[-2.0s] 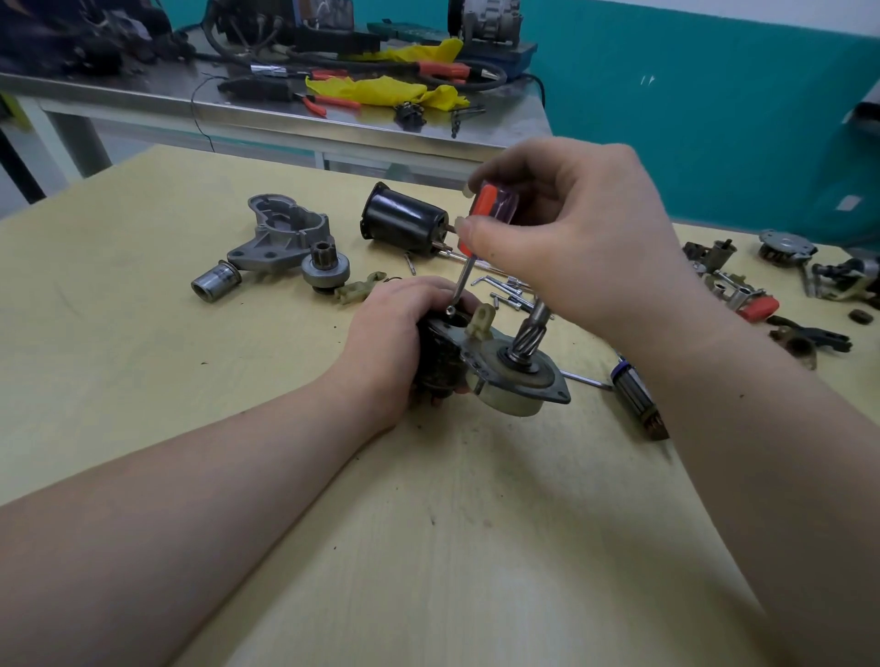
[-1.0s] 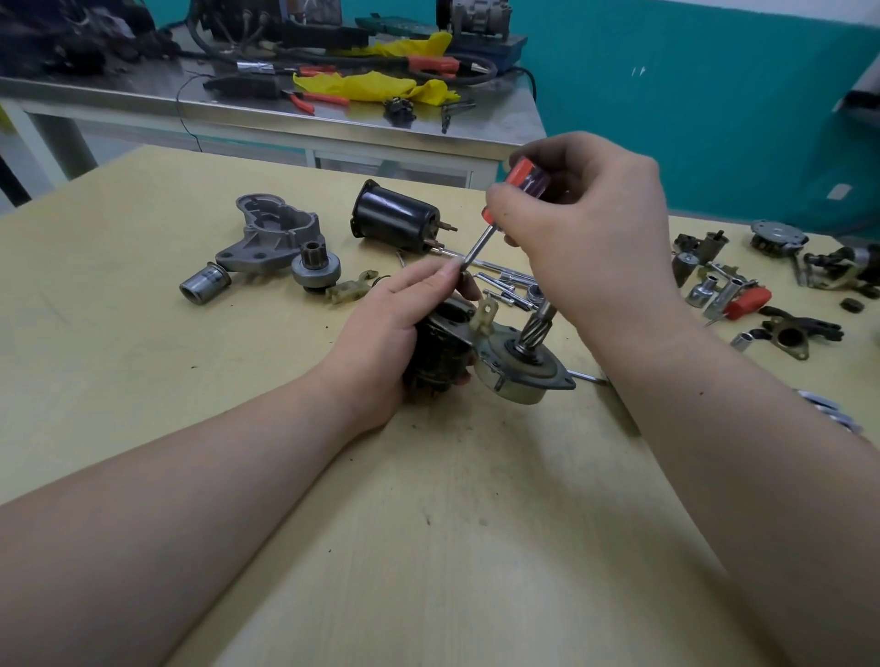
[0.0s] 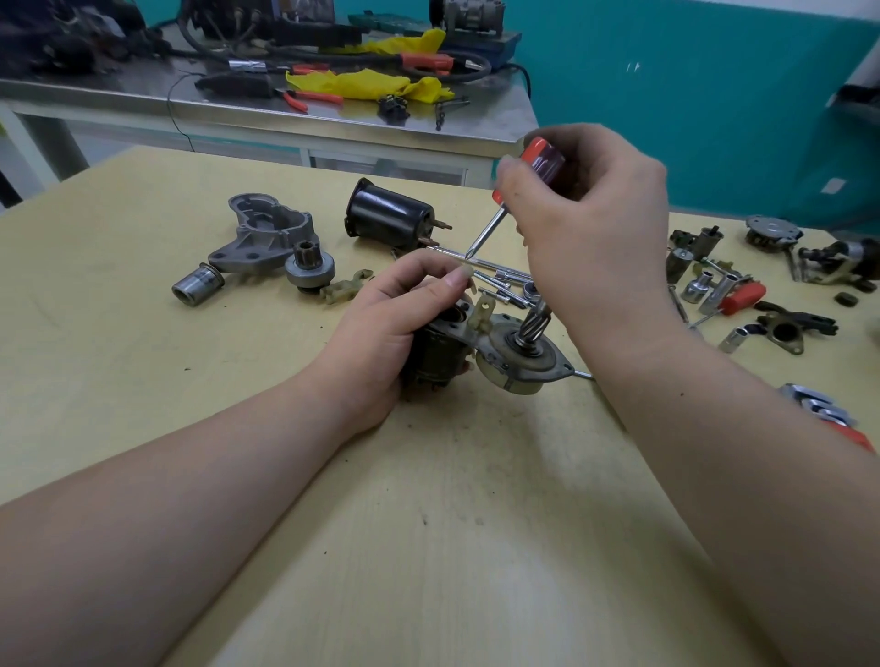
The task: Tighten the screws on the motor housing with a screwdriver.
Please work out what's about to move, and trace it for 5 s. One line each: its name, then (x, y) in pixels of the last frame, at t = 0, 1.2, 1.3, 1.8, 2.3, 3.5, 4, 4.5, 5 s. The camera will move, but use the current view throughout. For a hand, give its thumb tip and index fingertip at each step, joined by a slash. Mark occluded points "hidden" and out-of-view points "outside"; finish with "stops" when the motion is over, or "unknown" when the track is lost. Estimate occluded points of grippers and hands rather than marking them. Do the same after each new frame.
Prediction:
screwdriver with red and clear handle: (517, 186) (509, 193) (508, 193) (518, 185) (494, 198) (498, 218) (476, 243) (469, 244) (468, 246)
left hand: (466, 280)/(467, 286) (456, 264)/(464, 288) (455, 263)/(462, 290) (454, 262)/(463, 289) (452, 261)/(461, 289) (441, 251)/(470, 291) (432, 256)/(458, 298) stops
right hand: (509, 158)/(517, 144) (504, 169)/(514, 152) (504, 172)/(515, 152) (486, 166)/(515, 167) (505, 169)/(498, 138) (488, 171)/(510, 171) (453, 196)/(477, 194) (446, 198)/(471, 198) (448, 204)/(473, 201)

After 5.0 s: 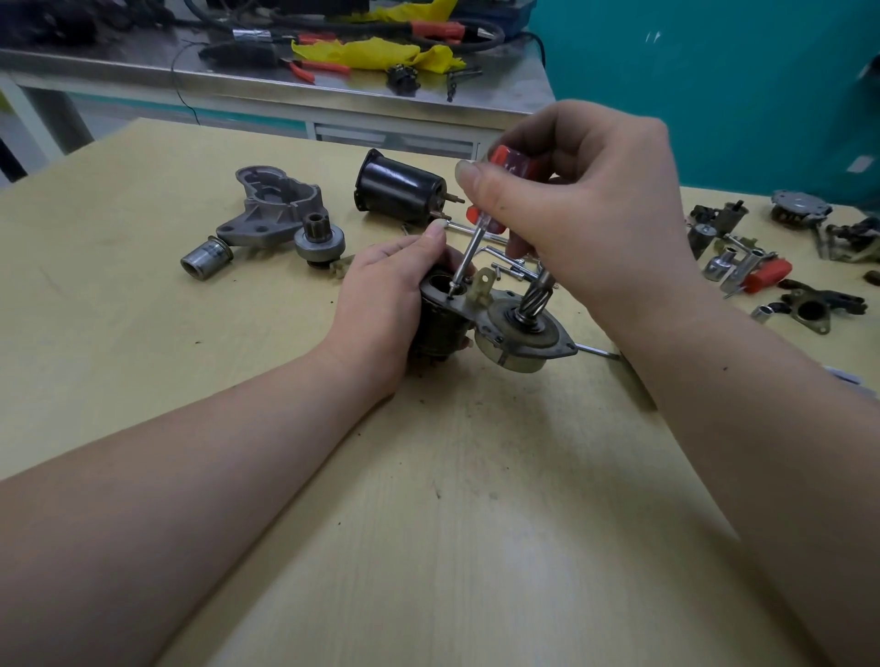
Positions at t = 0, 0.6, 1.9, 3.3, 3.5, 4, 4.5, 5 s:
left hand: (445, 222)/(473, 267) (443, 222)/(473, 267) (440, 221)/(473, 267) (421, 180)/(471, 264) (418, 177)/(470, 263) stops
right hand: (466, 167)/(492, 165) (463, 168)/(490, 163) (459, 173)/(488, 170) (458, 174)/(468, 150) (491, 167)/(475, 144) (463, 181)/(467, 133) (480, 154)/(475, 162) (482, 177)/(476, 145)

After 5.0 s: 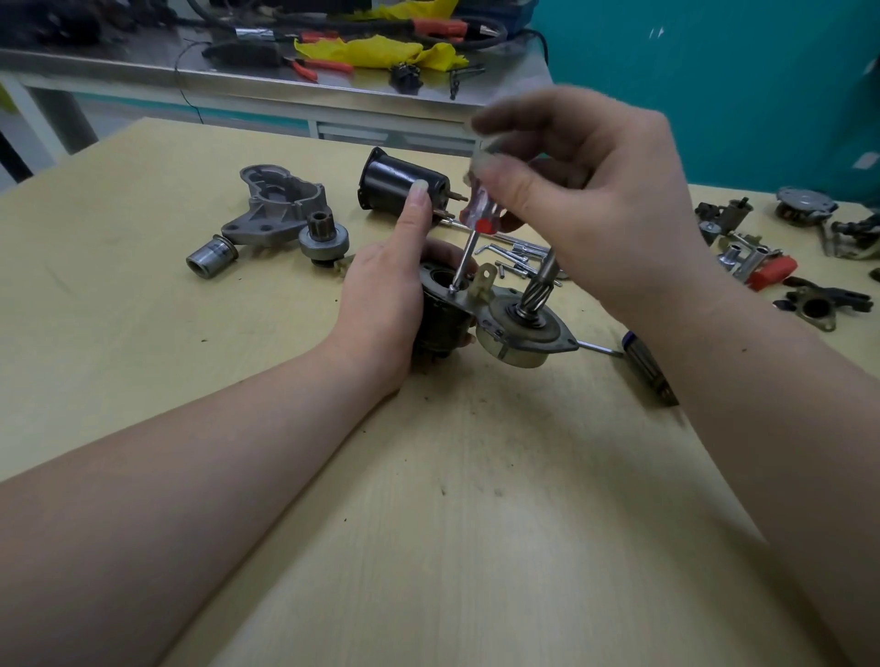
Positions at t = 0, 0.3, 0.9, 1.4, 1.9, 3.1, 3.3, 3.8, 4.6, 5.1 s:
right hand: (487, 175)/(481, 144) (494, 170)/(476, 140) (474, 168)/(470, 145) (493, 181)/(476, 141) (472, 204)/(474, 149) (466, 183)/(471, 159) (492, 179)/(474, 142) (465, 190)/(470, 155) (464, 192)/(476, 170) (488, 214)/(464, 146)

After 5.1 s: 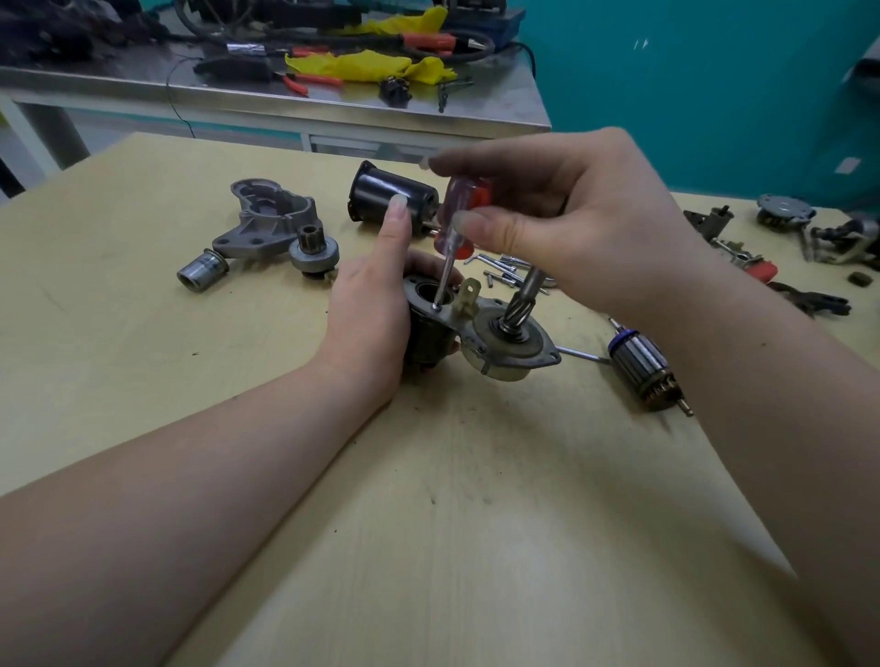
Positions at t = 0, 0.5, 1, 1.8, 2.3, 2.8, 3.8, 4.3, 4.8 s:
screwdriver with red and clear handle: (457, 230) (492, 167) (504, 231) (494, 240) (491, 251) (487, 242) (488, 243) (490, 249) (538, 171)
left hand: (391, 193)/(457, 271) (395, 197)/(458, 277) (399, 198)/(463, 278) (395, 199)/(462, 277) (396, 200)/(463, 277) (400, 197)/(462, 279) (398, 195)/(461, 276) (401, 198)/(463, 280) (409, 196)/(458, 294)
right hand: (471, 228)/(447, 162) (510, 166)/(512, 101) (514, 230)/(508, 189) (506, 232)/(497, 195) (469, 207)/(525, 220) (477, 202)/(499, 196) (478, 197)/(480, 186) (477, 205)/(487, 207) (548, 145)/(544, 113)

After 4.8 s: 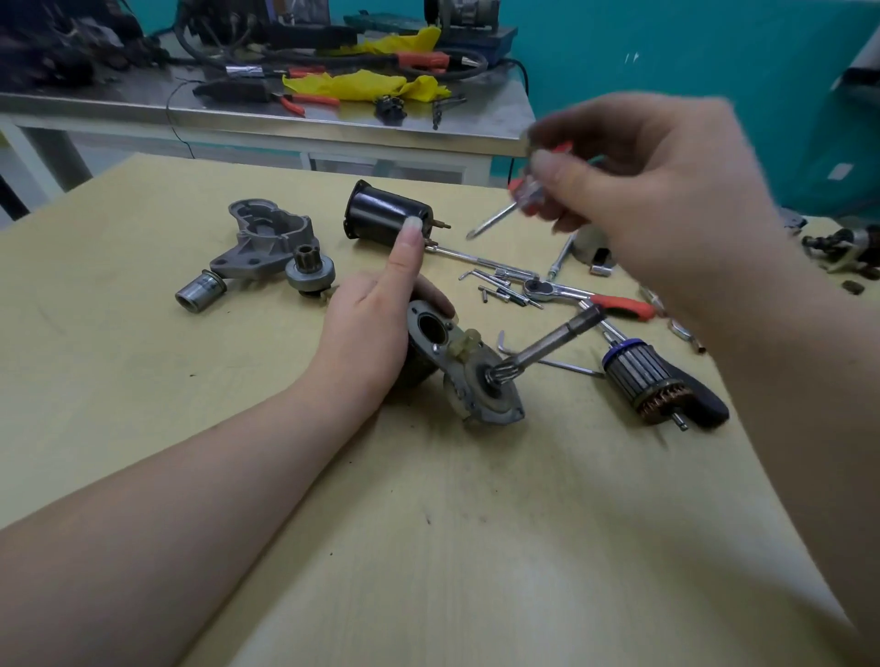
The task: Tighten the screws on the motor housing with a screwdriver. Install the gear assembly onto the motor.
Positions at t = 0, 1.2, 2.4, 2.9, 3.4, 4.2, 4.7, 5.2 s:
screwdriver with red and clear handle: (527, 193) (429, 309) stops
motor housing with black solenoid and gear shaft: (461, 364) (379, 370) stops
dark coil spring: hidden (378, 293) (361, 259) (492, 278) (511, 300) (552, 347) (524, 334) (528, 288)
silver cylindrical plunger: (201, 292) (201, 292) (201, 292) (201, 292) (201, 292) hidden hidden (328, 186)
beige plastic fork lever: hidden (351, 279) (362, 301) (372, 292) (372, 303) (395, 317) stops
left hand: (401, 219)/(452, 313) (389, 306)/(320, 336) (365, 306)/(354, 287) (366, 287)/(349, 282) (371, 308)/(362, 276) (218, 197)/(187, 194) (213, 302)/(202, 291) (308, 189)/(344, 148)
right hand: (534, 170)/(529, 140) (485, 302)/(463, 292) (373, 268)/(356, 252) (504, 291)/(486, 263) (505, 318)/(510, 293) (563, 253)/(518, 301) (525, 341)/(504, 290) (509, 286)/(520, 245)

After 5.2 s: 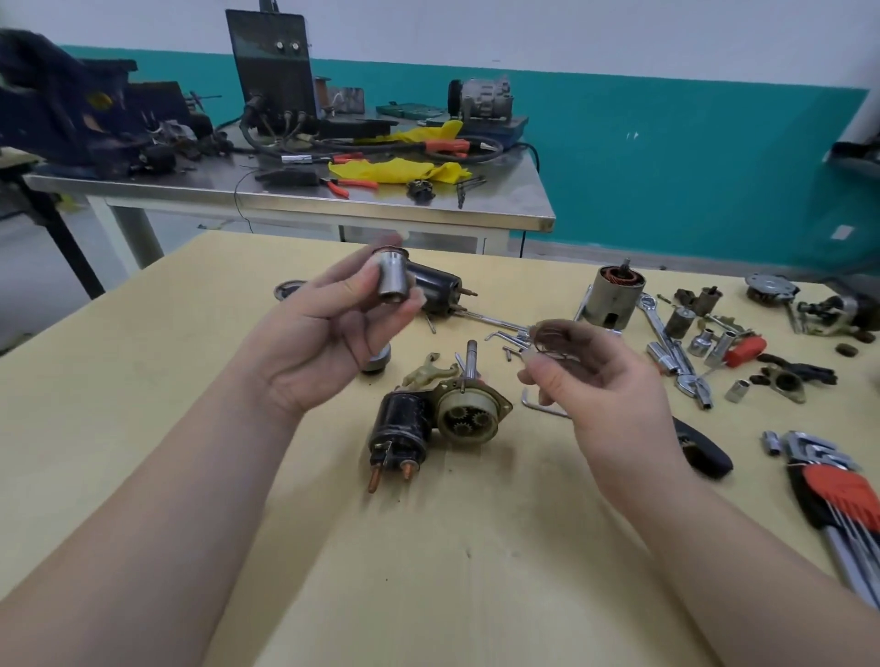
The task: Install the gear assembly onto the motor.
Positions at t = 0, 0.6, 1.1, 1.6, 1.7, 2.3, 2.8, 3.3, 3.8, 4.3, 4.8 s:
dark coil spring: (550, 355) (516, 349) (515, 359) (521, 377) (506, 392) (552, 361) (554, 363) (524, 375) (521, 381) (502, 389) (509, 379)
silver cylindrical plunger: (392, 275) (476, 325) (496, 345) (510, 369) (500, 378) (552, 359) (554, 360) (524, 373) (522, 379) (501, 388) (507, 380)
beige plastic fork lever: (430, 373) (430, 373) (430, 373) (430, 373) (430, 373) (430, 373) (430, 373) (421, 371) (421, 339) (421, 293) (453, 305)
left hand: (377, 277)/(404, 245) (464, 343)/(478, 298) (487, 351)/(484, 310) (502, 363)/(510, 334) (499, 369)/(510, 343) (408, 345)/(382, 329) (437, 380)/(427, 359) (428, 378)/(437, 362) (428, 379)/(419, 375) (404, 273)/(420, 264) (458, 322)/(445, 300)
right hand: (535, 354)/(541, 319) (502, 377)/(529, 324) (543, 346)/(511, 333) (536, 346)/(490, 352) (518, 351)/(472, 365) (574, 333)/(517, 359) (574, 332)/(522, 361) (534, 364)/(511, 361) (539, 361)/(496, 362) (499, 402)/(488, 374) (505, 392)/(491, 386)

